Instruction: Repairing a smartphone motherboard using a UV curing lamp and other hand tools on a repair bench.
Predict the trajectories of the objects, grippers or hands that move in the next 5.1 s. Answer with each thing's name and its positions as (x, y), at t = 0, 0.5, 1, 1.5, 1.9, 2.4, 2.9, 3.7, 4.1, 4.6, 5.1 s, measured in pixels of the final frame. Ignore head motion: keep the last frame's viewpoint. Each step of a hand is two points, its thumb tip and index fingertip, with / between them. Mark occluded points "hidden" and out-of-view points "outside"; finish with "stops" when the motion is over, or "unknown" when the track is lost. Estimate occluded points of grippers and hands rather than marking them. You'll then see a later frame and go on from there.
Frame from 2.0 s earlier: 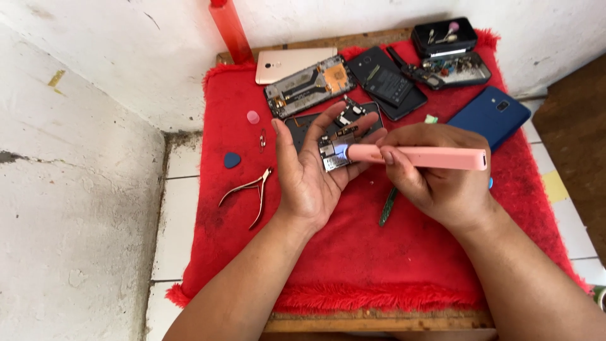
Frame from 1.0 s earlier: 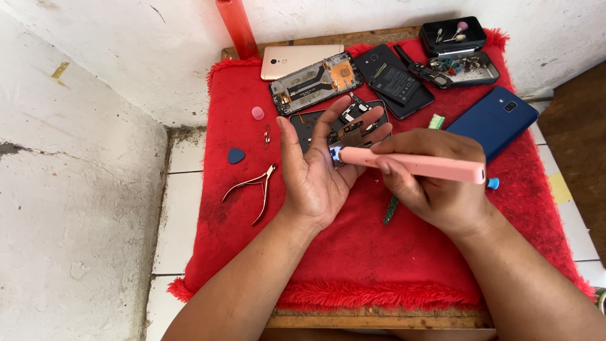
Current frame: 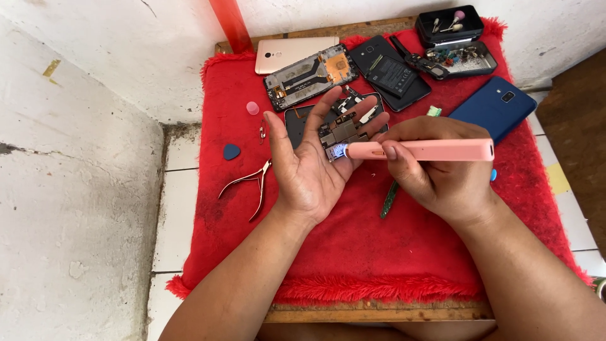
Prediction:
pink UV curing pen lamp: (417, 151) (438, 133) (438, 134) (430, 137) (430, 135) (435, 135) (426, 143) (441, 133) (439, 135) (434, 135) (430, 136)
small phone motherboard with metal shields: (339, 135) (335, 135) (334, 136) (340, 137) (343, 140) (348, 143) stops
left hand: (267, 116)/(338, 91) (262, 116)/(331, 90) (264, 115)/(330, 89) (292, 109)/(338, 94) (292, 110)/(343, 93) (295, 112)/(349, 96) (297, 112)/(352, 100) (294, 112)/(351, 99) stops
right hand: (385, 145)/(384, 143) (407, 121)/(405, 128) (406, 123)/(404, 127) (402, 126)/(400, 122) (406, 122)/(404, 119) (408, 122)/(407, 119) (398, 132)/(397, 124) (412, 117)/(408, 118) (410, 122)/(407, 125) (410, 122)/(405, 131) (405, 126)/(403, 130)

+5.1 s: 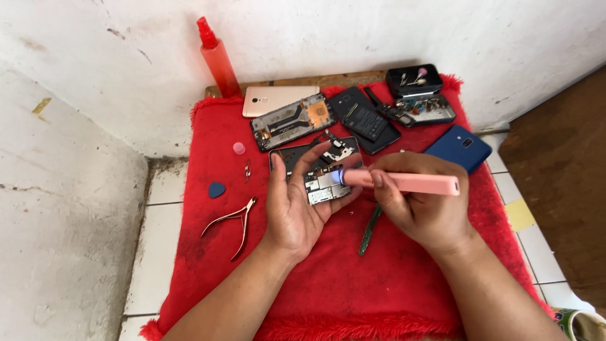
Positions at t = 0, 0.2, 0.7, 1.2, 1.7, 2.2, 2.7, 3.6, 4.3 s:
pink UV curing pen lamp: (398, 181) (399, 180) (403, 176) (396, 178) (396, 180) (390, 190) (387, 192) (383, 195) (381, 197)
right hand: (376, 172)/(375, 174) (375, 169)/(371, 174) (382, 165)/(381, 171) (374, 169)/(373, 172) (369, 173)/(371, 182) (363, 184)/(363, 180) (361, 184)/(361, 185) (358, 190)/(359, 188) (357, 192)/(358, 190)

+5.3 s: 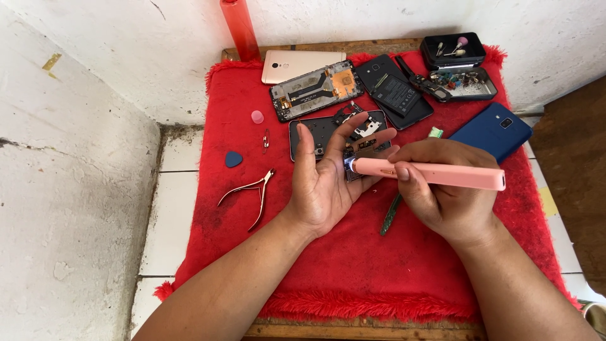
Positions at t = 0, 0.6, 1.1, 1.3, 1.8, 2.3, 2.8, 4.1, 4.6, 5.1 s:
pink UV curing pen lamp: (425, 172) (426, 167) (429, 167) (430, 167) (437, 167) (429, 170) (433, 167) (448, 153) stops
small phone motherboard with metal shields: (364, 156) (364, 162) (366, 164) (367, 165) (367, 166) (368, 168) (368, 165) (364, 162) (362, 160) (357, 158)
left hand: (297, 127)/(367, 114) (300, 126)/(373, 117) (303, 126)/(378, 120) (303, 125)/(379, 120) (304, 126)/(380, 120) (303, 126)/(379, 120) (303, 126)/(379, 120) (300, 126)/(370, 115) (297, 126)/(363, 112) (293, 127)/(357, 109)
right hand: (398, 164)/(395, 160) (403, 157)/(401, 151) (401, 163)/(399, 153) (400, 159)/(399, 151) (407, 155)/(404, 152) (402, 160)/(400, 150) (406, 156)/(404, 152) (424, 132)/(419, 137) (423, 136)/(420, 148) (421, 137)/(411, 149)

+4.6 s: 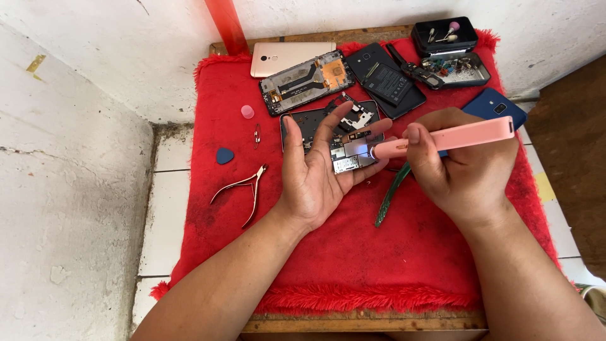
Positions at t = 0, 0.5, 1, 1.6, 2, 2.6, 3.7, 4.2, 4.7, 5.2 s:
pink UV curing pen lamp: (440, 140) (442, 141) (467, 113) (461, 99) (494, 91) (495, 73) (342, 189) (343, 201) stops
small phone motherboard with metal shields: (353, 152) (348, 150) (348, 151) (344, 148) (342, 148) (343, 147) (260, 116) (299, 125) (336, 149) (345, 148)
left hand: (286, 119)/(353, 103) (281, 121)/(346, 99) (290, 120)/(349, 107) (286, 119)/(343, 105) (285, 118)/(341, 103) (283, 118)/(340, 103) (207, 107)/(245, 76) (241, 108)/(282, 73) (294, 121)/(333, 85) (278, 121)/(326, 82)
right hand: (414, 124)/(411, 137) (412, 126)/(403, 138) (464, 109)/(437, 89) (442, 95)/(426, 83) (458, 94)/(453, 85) (473, 113)/(480, 66) (354, 197)/(338, 187) (354, 176)/(349, 167) (345, 166)/(352, 126) (352, 175)/(365, 124)

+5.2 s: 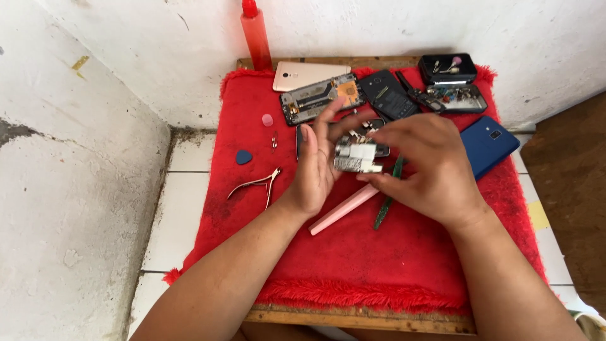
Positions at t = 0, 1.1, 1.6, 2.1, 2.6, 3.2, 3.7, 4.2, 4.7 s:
small phone motherboard with metal shields: (357, 155) (374, 138) (371, 142) (384, 128) (383, 130) (374, 139) (374, 138) (381, 152) (391, 147)
left hand: (302, 126)/(344, 98) (350, 149)/(347, 105) (355, 155)/(349, 105) (354, 156)/(348, 105) (373, 161)/(351, 99) (372, 162)/(362, 118) (370, 162)/(360, 115) (383, 172)/(380, 126) (386, 186)/(373, 112)
right hand: (362, 180)/(377, 135) (376, 159)/(392, 122) (378, 162)/(392, 123) (385, 153)/(403, 120) (391, 149)/(403, 109) (387, 157)/(392, 115) (382, 159)/(393, 117) (373, 173)/(379, 129) (369, 172)/(386, 124)

